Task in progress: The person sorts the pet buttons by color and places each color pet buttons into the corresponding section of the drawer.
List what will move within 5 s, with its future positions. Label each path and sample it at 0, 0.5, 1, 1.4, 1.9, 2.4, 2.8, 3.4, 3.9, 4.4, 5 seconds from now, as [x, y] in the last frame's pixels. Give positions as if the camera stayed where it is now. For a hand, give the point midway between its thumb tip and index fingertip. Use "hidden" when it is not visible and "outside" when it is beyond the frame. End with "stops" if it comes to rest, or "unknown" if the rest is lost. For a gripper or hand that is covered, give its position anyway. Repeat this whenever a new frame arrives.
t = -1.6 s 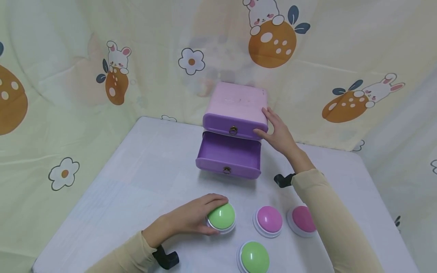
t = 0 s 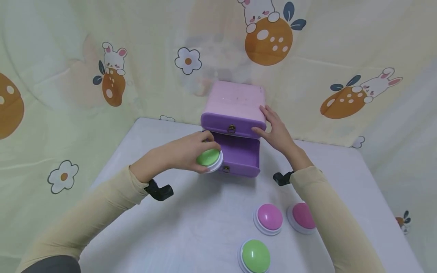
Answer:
green pet button: [210, 159] [216, 143] [217, 147] [218, 150] [219, 150] [221, 146] [221, 143] [216, 141] stops
green pet button: [255, 256] [255, 256] [255, 256] [255, 256] [255, 256] [255, 256] [255, 256] [255, 256] [259, 258] [258, 258] [248, 250]
left hand: [221, 160] [226, 145] [228, 148] [230, 150] [230, 150] [230, 147] [228, 145] [253, 199] [275, 266] [271, 265] [262, 256]

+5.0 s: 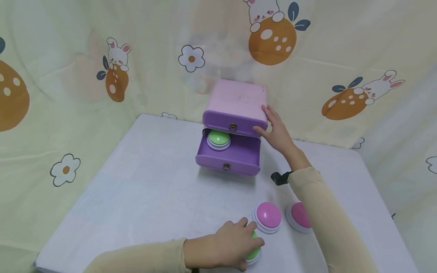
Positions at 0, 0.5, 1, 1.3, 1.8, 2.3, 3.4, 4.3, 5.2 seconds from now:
green pet button: [248, 247] [245, 192] [241, 149] [240, 145] [243, 148] [246, 153] [247, 147] [243, 141] [243, 141]
left hand: [261, 253] [259, 195] [256, 149] [254, 145] [257, 148] [259, 152] [257, 151] [241, 151] unknown

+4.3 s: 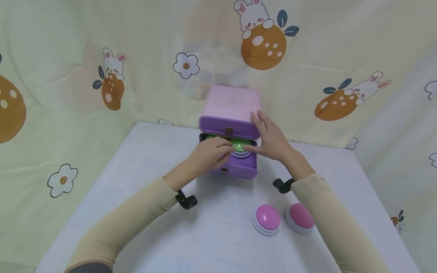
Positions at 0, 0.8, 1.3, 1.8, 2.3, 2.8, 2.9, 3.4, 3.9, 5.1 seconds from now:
purple drawer: [227, 160] [226, 156] [227, 150] [227, 143] stops
right hand: [253, 132] [253, 143] [254, 138] [253, 132] stops

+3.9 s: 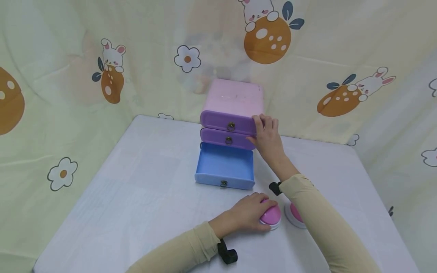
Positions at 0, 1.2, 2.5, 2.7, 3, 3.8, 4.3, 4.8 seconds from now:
pink pet button: [269, 214] [267, 217] [255, 202] [253, 197] [251, 192] [236, 173] [226, 162] [221, 163]
left hand: [279, 213] [277, 215] [266, 201] [264, 196] [262, 191] [247, 171] [236, 160] [232, 160]

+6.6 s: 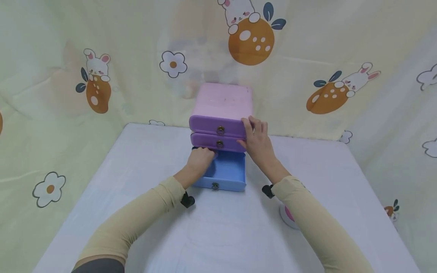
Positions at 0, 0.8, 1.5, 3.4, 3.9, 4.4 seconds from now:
left hand: [216, 157] [245, 175] [284, 213] unknown

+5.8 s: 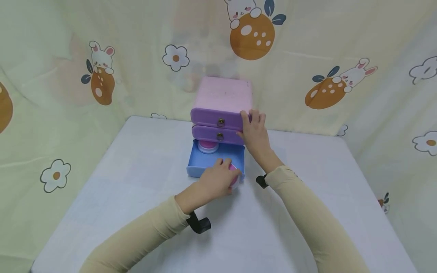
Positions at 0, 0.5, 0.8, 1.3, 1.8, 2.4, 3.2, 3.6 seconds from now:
pink pet button: [231, 175] [224, 157] [225, 155] [234, 159] [234, 157] [234, 150] [230, 149] [230, 149]
left hand: [244, 180] [238, 157] [239, 154] [246, 157] [245, 159] [241, 152] [215, 158] [194, 166]

